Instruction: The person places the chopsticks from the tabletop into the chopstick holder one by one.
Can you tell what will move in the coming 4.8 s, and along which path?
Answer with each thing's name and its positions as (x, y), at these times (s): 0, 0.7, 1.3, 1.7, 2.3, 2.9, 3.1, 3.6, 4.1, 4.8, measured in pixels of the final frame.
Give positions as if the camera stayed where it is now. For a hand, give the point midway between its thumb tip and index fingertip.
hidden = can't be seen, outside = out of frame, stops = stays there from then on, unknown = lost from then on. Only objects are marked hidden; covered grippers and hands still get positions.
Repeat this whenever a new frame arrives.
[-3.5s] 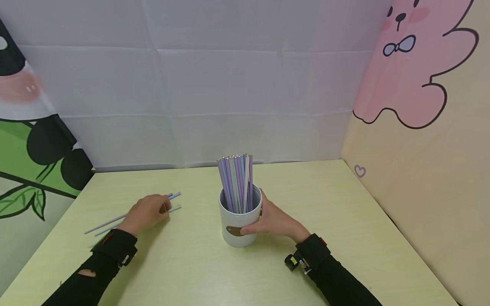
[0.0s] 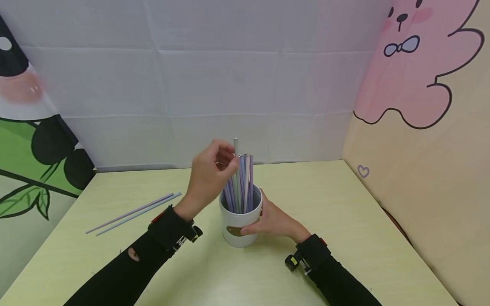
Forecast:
light blue chopstick: (139, 214) (139, 214) (139, 214) (139, 214) (139, 214) (139, 214) (139, 214) (143, 216) (152, 218) (186, 189)
left hand: (228, 157) (223, 162) (188, 159) (173, 172) (162, 191) (160, 202) (160, 203) (161, 206) (168, 207) (187, 172)

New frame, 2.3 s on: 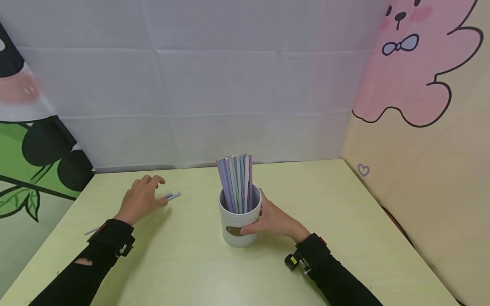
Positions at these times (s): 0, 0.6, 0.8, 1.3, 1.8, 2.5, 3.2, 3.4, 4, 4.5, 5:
light blue chopstick: (139, 214) (139, 214) (139, 214) (141, 217) (150, 219) (186, 189) (207, 149) (216, 147) (233, 163) (242, 175) (247, 185)
left hand: (160, 191) (157, 203) (157, 204) (159, 207) (165, 208) (186, 172) (196, 134) (204, 131) (221, 147) (227, 162) (230, 169)

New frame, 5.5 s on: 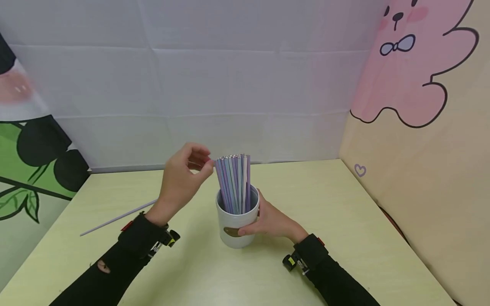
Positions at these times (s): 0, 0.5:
left hand: (202, 158) (171, 161)

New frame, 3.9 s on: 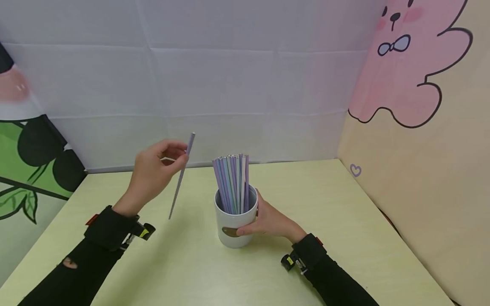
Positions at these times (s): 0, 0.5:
lavender chopstick: (181, 176) (206, 147)
left hand: (181, 153) (197, 123)

